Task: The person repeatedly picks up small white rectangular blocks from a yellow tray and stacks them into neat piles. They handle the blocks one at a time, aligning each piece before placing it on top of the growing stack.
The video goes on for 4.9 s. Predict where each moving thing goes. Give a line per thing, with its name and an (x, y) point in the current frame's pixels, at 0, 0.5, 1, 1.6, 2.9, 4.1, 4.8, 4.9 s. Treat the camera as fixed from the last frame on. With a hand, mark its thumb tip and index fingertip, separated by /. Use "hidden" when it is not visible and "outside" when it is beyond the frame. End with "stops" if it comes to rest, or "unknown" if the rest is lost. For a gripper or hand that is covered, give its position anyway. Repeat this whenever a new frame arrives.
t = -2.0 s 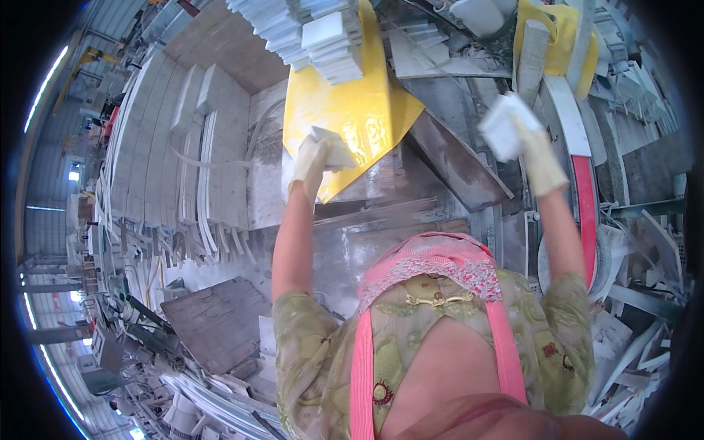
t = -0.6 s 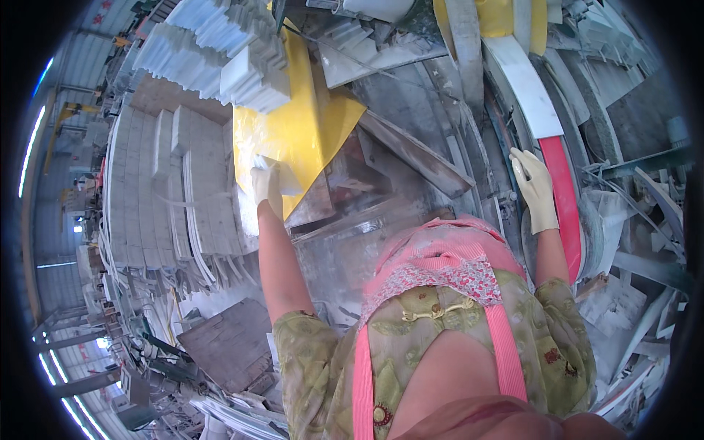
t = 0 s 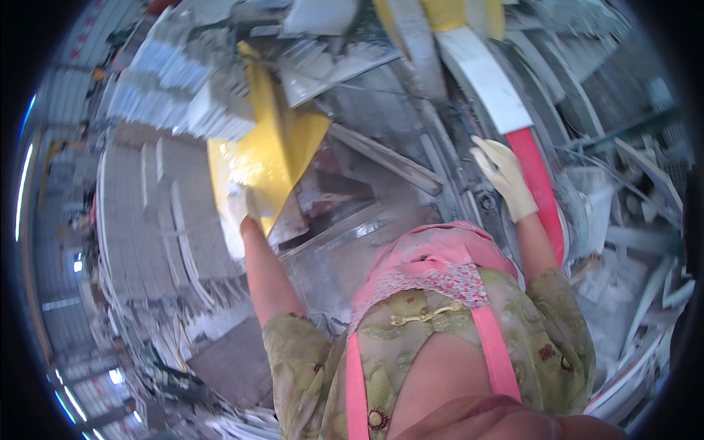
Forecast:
small stack of white blocks: (249, 200) (247, 200) (248, 199) (247, 200) (247, 184) (248, 199) stops
white square block: hidden hidden hidden hidden hidden (525, 136) (504, 112) (508, 106)
right hand: (478, 156)/(477, 142) (474, 158)/(474, 152) (471, 159)/(471, 150) (470, 158)/(471, 153) (478, 153)/(477, 144) (525, 146)/(529, 123) (507, 130)/(504, 97) (510, 122)/(515, 103)

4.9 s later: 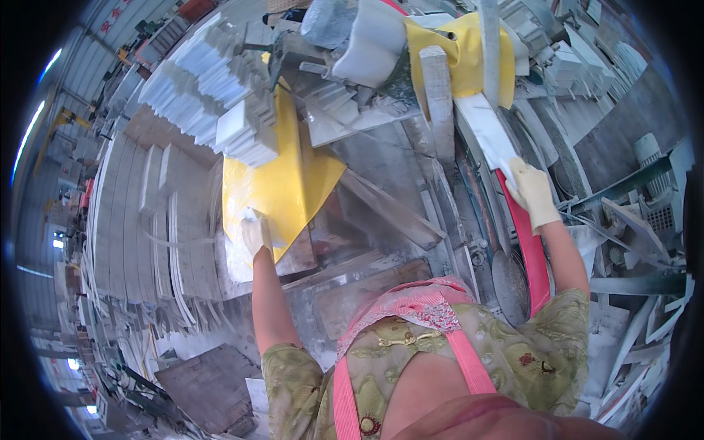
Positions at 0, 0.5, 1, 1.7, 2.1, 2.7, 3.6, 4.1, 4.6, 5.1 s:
white square block: (509, 170) (304, 197) (257, 212) hidden hidden hidden hidden hidden hidden hidden
white square block: hidden hidden hidden (474, 112) (471, 114) (479, 122) (504, 168) (498, 166) (498, 161) (305, 192)
right hand: (509, 184)/(515, 168) (310, 191)/(315, 195) (280, 235)/(279, 218) (469, 124)/(480, 112) (465, 126)/(475, 110) (478, 144)/(484, 127) (516, 197)/(519, 177) (504, 190)/(504, 158) (501, 167)/(506, 155) (304, 189)/(305, 193)

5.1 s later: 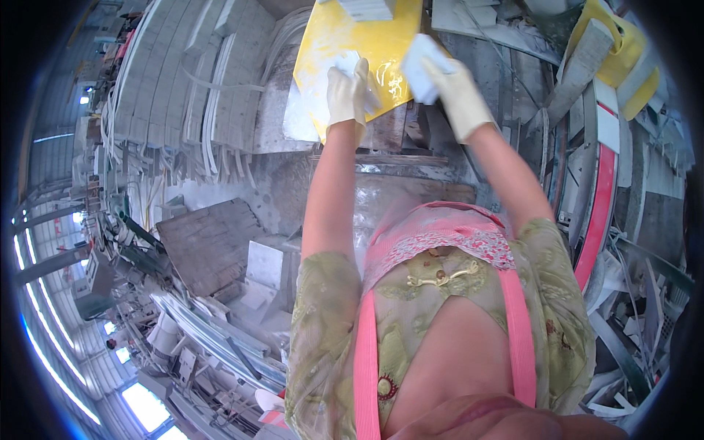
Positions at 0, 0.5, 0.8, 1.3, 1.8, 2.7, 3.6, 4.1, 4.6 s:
small stack of white blocks: (356, 79) (359, 77) (360, 81) (358, 82) (356, 80) (362, 73) (353, 81) (343, 95) outside
white square block: (424, 67) (352, 64) hidden hidden hidden hidden hidden hidden hidden
white square block: (608, 129) (608, 129) (608, 129) (600, 165) (596, 195) (376, 64) hidden hidden hidden
left hand: (365, 61)/(344, 70) (372, 65)/(354, 62) (371, 65)/(340, 64) (363, 65)/(340, 66) (367, 62)/(346, 63) (369, 61)/(346, 68) (366, 76)/(341, 83) (334, 93)/(331, 99) outside
right hand: (427, 64)/(419, 69) (385, 94)/(383, 67) (563, 88)/(565, 84) (585, 159)/(601, 148) (582, 217)/(595, 188) (380, 66)/(382, 55) (430, 101)/(421, 93) (362, 111)/(360, 91) outside

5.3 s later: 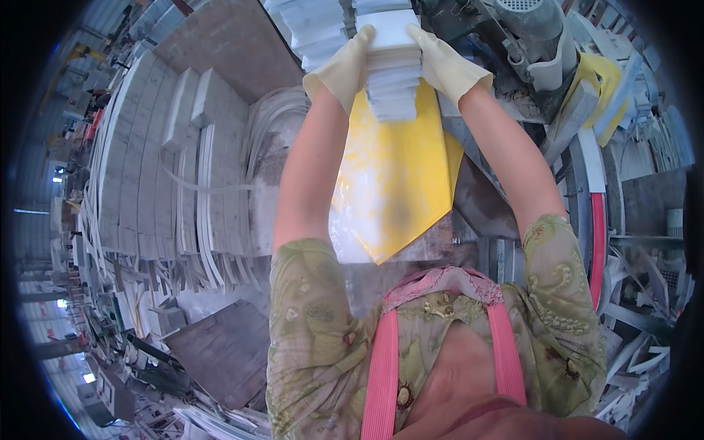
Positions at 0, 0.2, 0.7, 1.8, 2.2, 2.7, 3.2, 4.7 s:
left hand: (373, 29)/(369, 46) (369, 27)/(368, 45) (351, 125)/(350, 121) (444, 223)/(440, 226) (446, 227)/(440, 233) (440, 227)/(436, 232) (444, 221)/(444, 225) (448, 220)/(448, 225)
right hand: (403, 47)/(400, 31) (408, 48)/(401, 35) (512, 132)/(504, 140) (557, 249)/(556, 252) (558, 248)/(557, 252) (558, 248)/(558, 252) (559, 244)/(559, 244) (559, 244)/(558, 246)

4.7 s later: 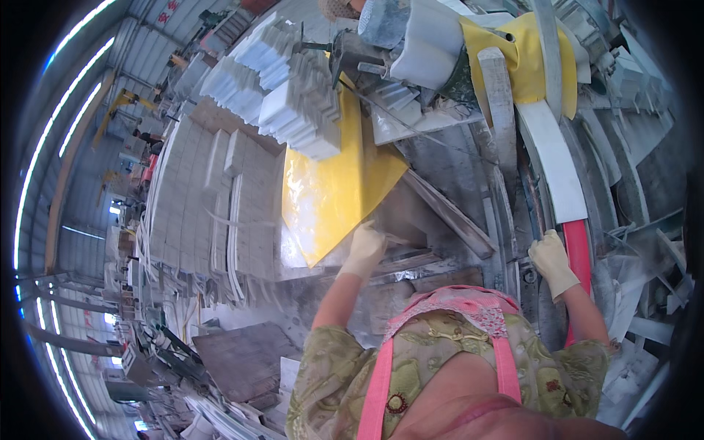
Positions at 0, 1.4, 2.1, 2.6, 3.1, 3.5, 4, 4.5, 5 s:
left hand: (384, 234)/(387, 239) (387, 235)/(388, 234) (379, 237)/(380, 231) (381, 237)/(381, 230) (393, 236)/(397, 230) (399, 243)/(400, 247) (394, 237)/(397, 237) (388, 235)/(394, 228) (388, 233)/(386, 237)
right hand: (538, 250)/(539, 253) (537, 253)/(538, 253) (534, 252)/(537, 253) (532, 248)/(535, 243) (545, 253)/(550, 255) (548, 251)/(553, 249) (541, 247)/(547, 251) (538, 249)/(544, 251) (537, 247)/(541, 250)

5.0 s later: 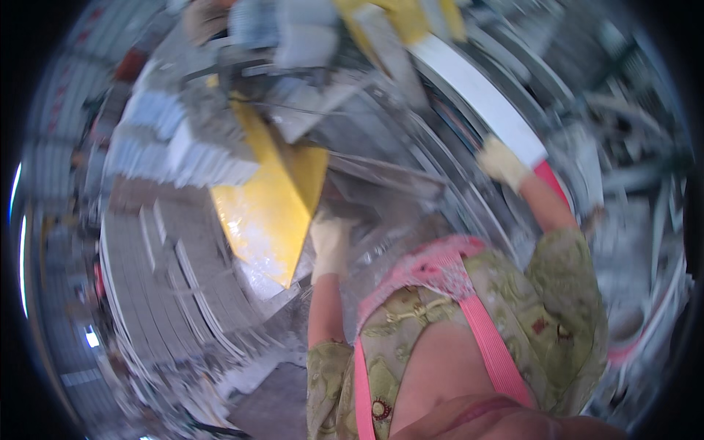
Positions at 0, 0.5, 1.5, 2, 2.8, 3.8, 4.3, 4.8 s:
white square block: hidden (527, 157) (512, 117) (332, 171) (274, 237) (276, 237) (276, 236) (275, 227)
white square block: hidden hidden hidden hidden hidden (488, 106) (473, 89) (445, 65)
left hand: (340, 220)/(341, 225) (338, 223)/(332, 225) (347, 218)/(346, 217) (314, 215)/(310, 210) (286, 235)/(275, 238) (275, 236)/(267, 232) (280, 238)/(265, 238) (283, 226)/(274, 229)
right hand: (483, 162)/(488, 163) (531, 177)/(525, 142) (511, 128)/(509, 102) (334, 159)/(342, 161) (424, 145)/(420, 134) (491, 121)/(489, 96) (479, 107)/(471, 76) (438, 81)/(446, 77)

